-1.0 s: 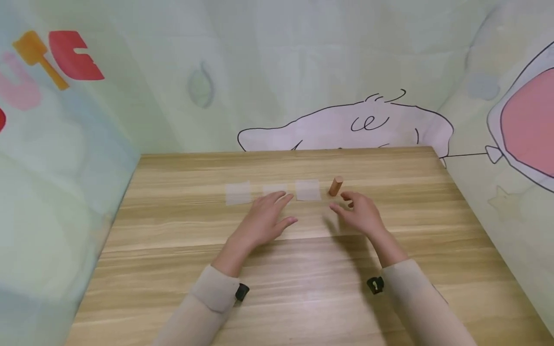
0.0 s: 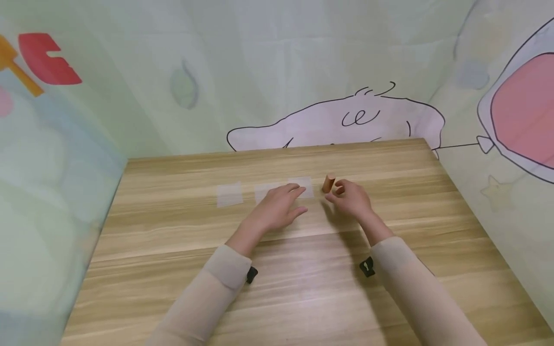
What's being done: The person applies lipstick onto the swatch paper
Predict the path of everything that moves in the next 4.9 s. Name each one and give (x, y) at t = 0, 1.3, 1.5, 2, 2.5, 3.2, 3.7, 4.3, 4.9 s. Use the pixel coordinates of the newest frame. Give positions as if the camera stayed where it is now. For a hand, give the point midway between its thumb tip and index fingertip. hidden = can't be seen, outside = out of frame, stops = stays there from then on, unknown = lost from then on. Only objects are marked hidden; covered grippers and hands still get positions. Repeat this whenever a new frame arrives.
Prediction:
rose-gold lipstick tube: (327, 186) (328, 186) (329, 186) (329, 185) (333, 184) (318, 186) (307, 191) (297, 191) (288, 191)
rose-gold lipstick cap: (330, 180) (330, 179) (331, 179) (331, 179) (327, 182) (306, 185) (294, 192) (283, 192) (275, 193)
left hand: (296, 197) (309, 188) (309, 187) (307, 187) (303, 187) (295, 187) (291, 192) (278, 196) (269, 196)
right hand: (320, 189) (318, 187) (317, 188) (315, 190) (313, 185) (303, 186) (293, 191) (282, 191) (274, 192)

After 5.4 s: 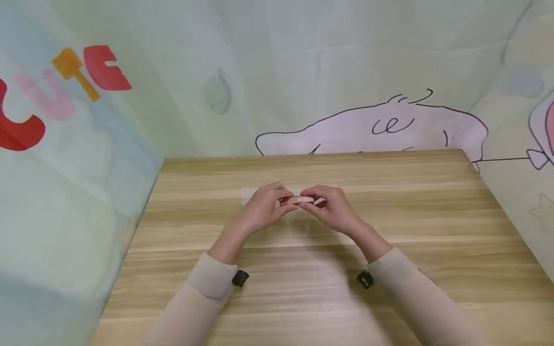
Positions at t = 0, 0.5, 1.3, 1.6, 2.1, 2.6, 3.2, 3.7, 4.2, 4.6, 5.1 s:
rose-gold lipstick tube: (306, 200) (317, 192) (315, 191) (313, 193) (318, 193) (320, 192) (319, 192) (319, 193) (314, 192) (314, 192) (310, 194)
rose-gold lipstick cap: (293, 200) (266, 194) (246, 197) (235, 200) (216, 208) (200, 216) (190, 225) stops
left hand: (286, 204) (264, 198) (243, 201) (232, 203) (214, 213) (198, 221) (190, 227) (204, 209) (257, 199) (281, 195) (290, 196)
right hand: (289, 201) (304, 194) (303, 193) (302, 194) (306, 193) (309, 193) (309, 193) (308, 194) (303, 193) (302, 194) (299, 196)

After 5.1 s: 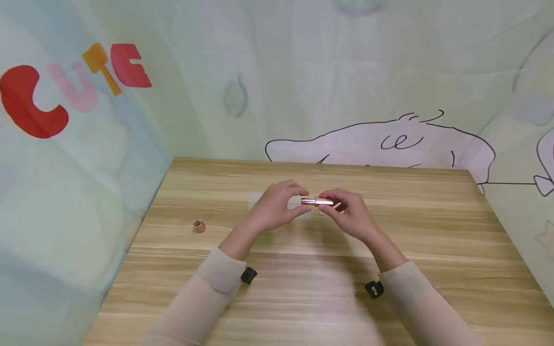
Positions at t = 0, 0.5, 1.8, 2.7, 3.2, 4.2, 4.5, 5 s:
rose-gold lipstick tube: (319, 202) (316, 203) (314, 203) (313, 200) (308, 199) (310, 195) (313, 193) (316, 192)
left hand: (299, 202) (300, 205) (296, 204) (296, 202) (295, 200) (285, 195) (272, 200) (258, 209)
right hand: (308, 203) (304, 204) (302, 205) (302, 201) (301, 199) (302, 194) (305, 192) (309, 192)

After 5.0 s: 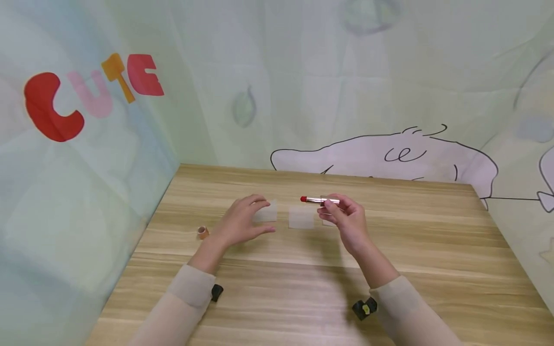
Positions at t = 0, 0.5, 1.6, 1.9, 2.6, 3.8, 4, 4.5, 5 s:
rose-gold lipstick tube: (321, 200) (322, 200) (318, 199) (309, 197) (286, 196) (274, 200) (274, 201) (274, 208) (273, 208)
left hand: (263, 216) (258, 222) (254, 229) stops
right hand: (314, 200) (315, 199) (311, 198) (302, 196) (278, 196) (263, 203) (263, 204) (262, 210) (262, 209)

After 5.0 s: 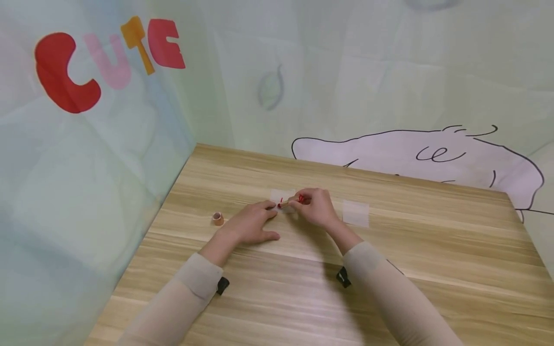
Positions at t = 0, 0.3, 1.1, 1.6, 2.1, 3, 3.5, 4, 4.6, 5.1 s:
rose-gold lipstick tube: (293, 201) (295, 192) (317, 187) (324, 188) (330, 191) (332, 194) (334, 203) (333, 201) (330, 207) (338, 197)
left hand: (269, 223) (269, 223) (286, 222) (294, 224) (301, 228) (305, 232) (304, 232) unknown
right hand: (281, 202) (287, 192) (310, 187) (316, 188) (321, 190) (323, 195) (321, 203) (320, 200) (320, 206) (326, 195)

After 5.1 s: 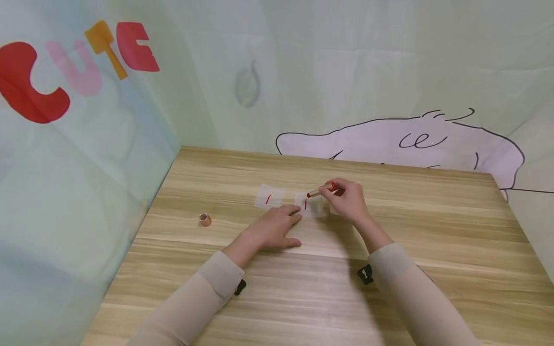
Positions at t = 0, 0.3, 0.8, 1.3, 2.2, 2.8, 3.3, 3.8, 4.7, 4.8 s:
rose-gold lipstick tube: (322, 190) (326, 187) (342, 187) (355, 189) (358, 190) (356, 194) (355, 195) (354, 198) (358, 192) (358, 192)
left hand: (291, 227) (293, 223) (307, 222) (323, 221) (330, 227) stops
right hand: (311, 190) (316, 186) (332, 186) (344, 187) (347, 188) (343, 192) (342, 192) (342, 196) (346, 191) (347, 190)

